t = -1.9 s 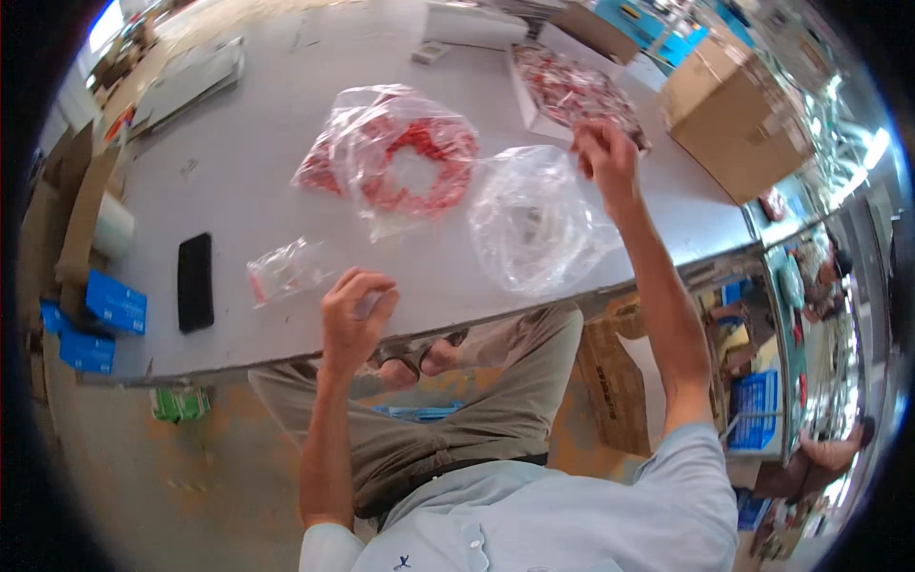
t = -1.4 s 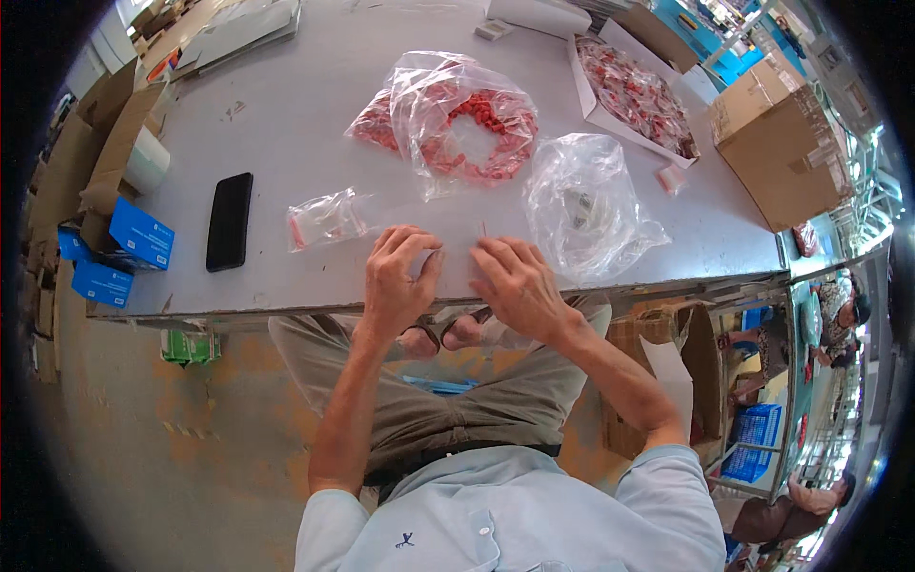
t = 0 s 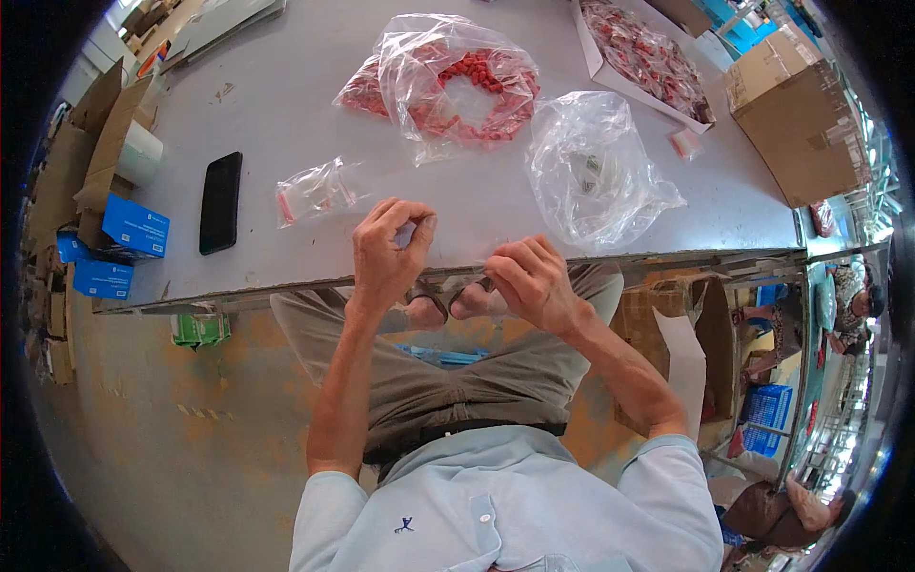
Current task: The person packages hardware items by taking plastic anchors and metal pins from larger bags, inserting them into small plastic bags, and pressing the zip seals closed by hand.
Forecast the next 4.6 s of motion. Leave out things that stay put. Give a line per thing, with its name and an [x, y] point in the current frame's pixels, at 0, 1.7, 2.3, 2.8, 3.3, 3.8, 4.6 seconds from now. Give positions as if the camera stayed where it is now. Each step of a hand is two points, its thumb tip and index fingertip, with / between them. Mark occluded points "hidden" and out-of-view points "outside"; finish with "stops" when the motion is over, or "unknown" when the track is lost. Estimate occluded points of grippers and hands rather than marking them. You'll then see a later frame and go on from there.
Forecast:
right hand: [490, 299]/[494, 268] [440, 194]/[440, 199] [420, 210]/[433, 197] [426, 198]/[429, 196] [435, 189]/[430, 182] [435, 195]/[433, 190] [434, 197]/[433, 192]

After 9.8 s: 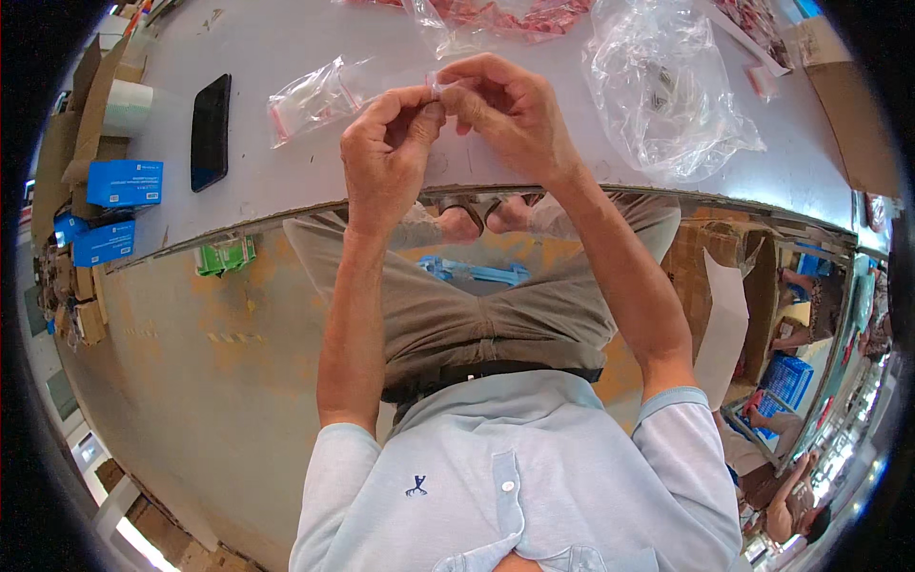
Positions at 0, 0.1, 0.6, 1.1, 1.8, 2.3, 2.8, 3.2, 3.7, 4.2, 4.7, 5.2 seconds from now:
small clear zip bag: [435, 89] [439, 91] [455, 110] [446, 109] [478, 126] [469, 102] [472, 108] [469, 109] [461, 116] [462, 118] [476, 116] [472, 105]
small metal pin: hidden hidden hidden hidden hidden hidden hidden hidden hidden hidden [669, 55] [575, 62]
left hand: [435, 104]/[432, 96] [441, 109]/[438, 98] [455, 121]/[458, 108] [453, 121]/[453, 111] [463, 137]/[468, 126] [439, 116]/[440, 104] [444, 122]/[446, 112] [444, 123]/[443, 114] [436, 121]/[434, 117] [443, 127]/[443, 119] [457, 128]/[457, 117] [460, 122]/[462, 111]
right hand: [443, 94]/[443, 78] [450, 90]/[447, 78] [450, 89]/[454, 72] [448, 101]/[446, 96] [477, 97]/[467, 74] [599, 149]/[600, 132] [691, 86]/[677, 82] [663, 72]/[656, 65] [627, 58]/[625, 52] [636, 74]/[635, 66] [673, 58]/[674, 56] [568, 78]/[565, 64]

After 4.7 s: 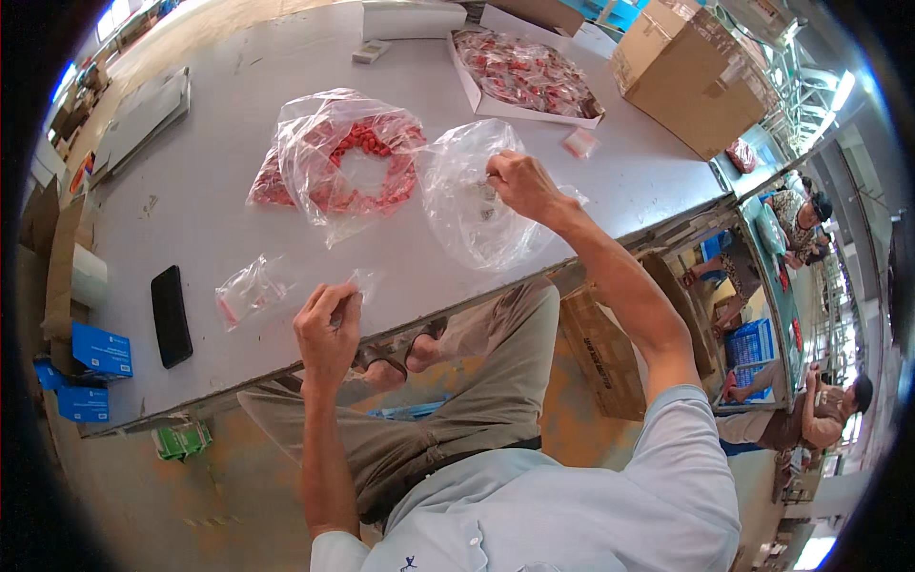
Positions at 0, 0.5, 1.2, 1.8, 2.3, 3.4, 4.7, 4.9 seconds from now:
small clear zip bag: [363, 285] [358, 278] [362, 276] [349, 269] [345, 272] [353, 278] stops
small metal pin: [489, 176] [410, 229] [358, 273] hidden hidden hidden hidden hidden
left hand: [353, 297]/[351, 289] [354, 292]/[353, 284] [359, 291]/[356, 281] [337, 282]/[335, 274] [334, 281]/[332, 271] [344, 286]/[342, 279] [353, 287]/[351, 281] [353, 285]/[350, 280]
right hand: [492, 177]/[493, 175] [408, 243]/[405, 233] [368, 277]/[356, 267] [483, 192]/[480, 186] [491, 184]/[492, 180] [489, 191]/[484, 186] [365, 225]/[360, 222] [392, 170]/[386, 168]

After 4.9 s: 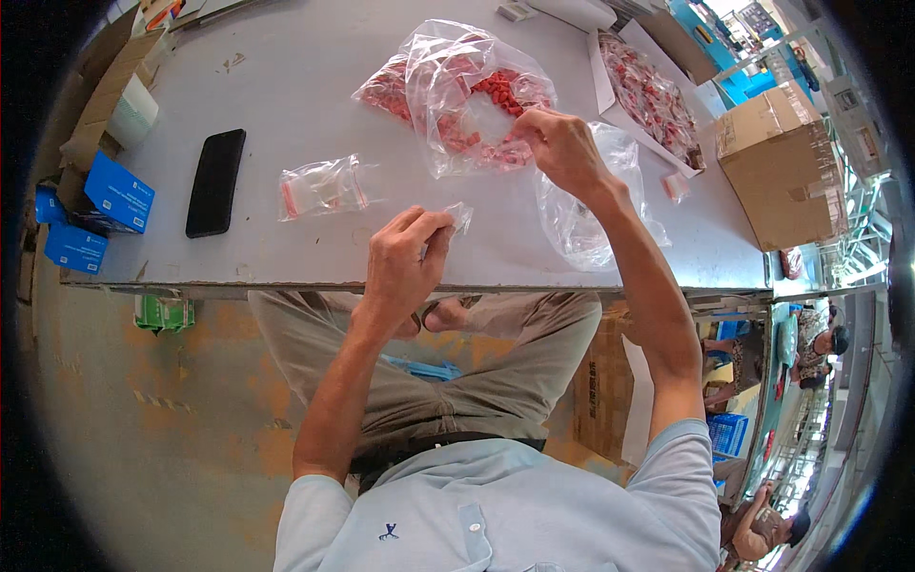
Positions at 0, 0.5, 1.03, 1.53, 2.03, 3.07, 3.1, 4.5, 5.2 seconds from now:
small clear zip bag: [456, 219] [457, 221] [458, 222] [459, 223] [459, 223] [439, 214] [440, 214] [440, 210] [450, 214]
red plastic anchor: hidden hidden hidden hidden hidden [494, 202] [495, 203] [435, 199] [448, 207]
red plastic anchor: hidden hidden hidden hidden hidden [480, 211] [481, 210] [516, 214] hidden
right hand: [525, 132]/[518, 127] [483, 133]/[469, 125] [454, 149]/[456, 129] [479, 137]/[478, 127] [482, 133]/[476, 121] [492, 208]/[489, 199] [493, 205]/[491, 196] [503, 185]/[505, 176] [480, 201]/[482, 200]

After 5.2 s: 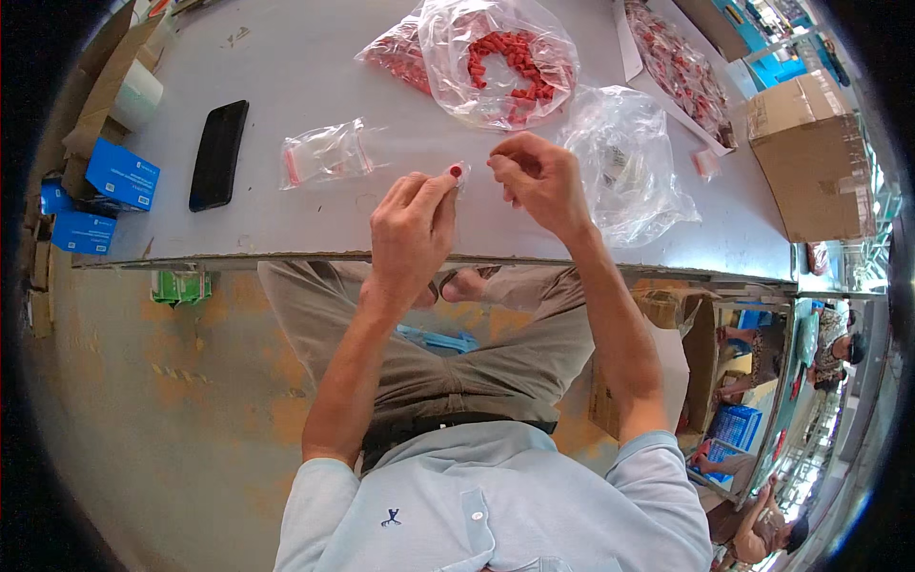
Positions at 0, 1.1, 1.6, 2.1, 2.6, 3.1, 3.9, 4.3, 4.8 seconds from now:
small clear zip bag: [459, 179] [460, 176] [455, 178] [450, 185] [452, 185] [450, 185] [444, 208] stops
red plastic anchor: [456, 172] [458, 172] [452, 169] [441, 169] [452, 191] [454, 195] [444, 214] stops
red plastic anchor: hidden hidden hidden [456, 195] [461, 200] [458, 205] [443, 224] stops
left hand: [447, 190]/[449, 177] [450, 189]/[453, 176] [443, 187]/[446, 173] [440, 192]/[441, 182] [437, 187]/[438, 184] [434, 172]/[436, 162] [441, 188]/[443, 185] stops
right hand: [492, 165]/[495, 165] [509, 164]/[505, 151] [475, 143]/[480, 125] [468, 158]/[466, 150] [466, 169]/[458, 164] [461, 175]/[456, 176] [455, 186]/[451, 183] stops

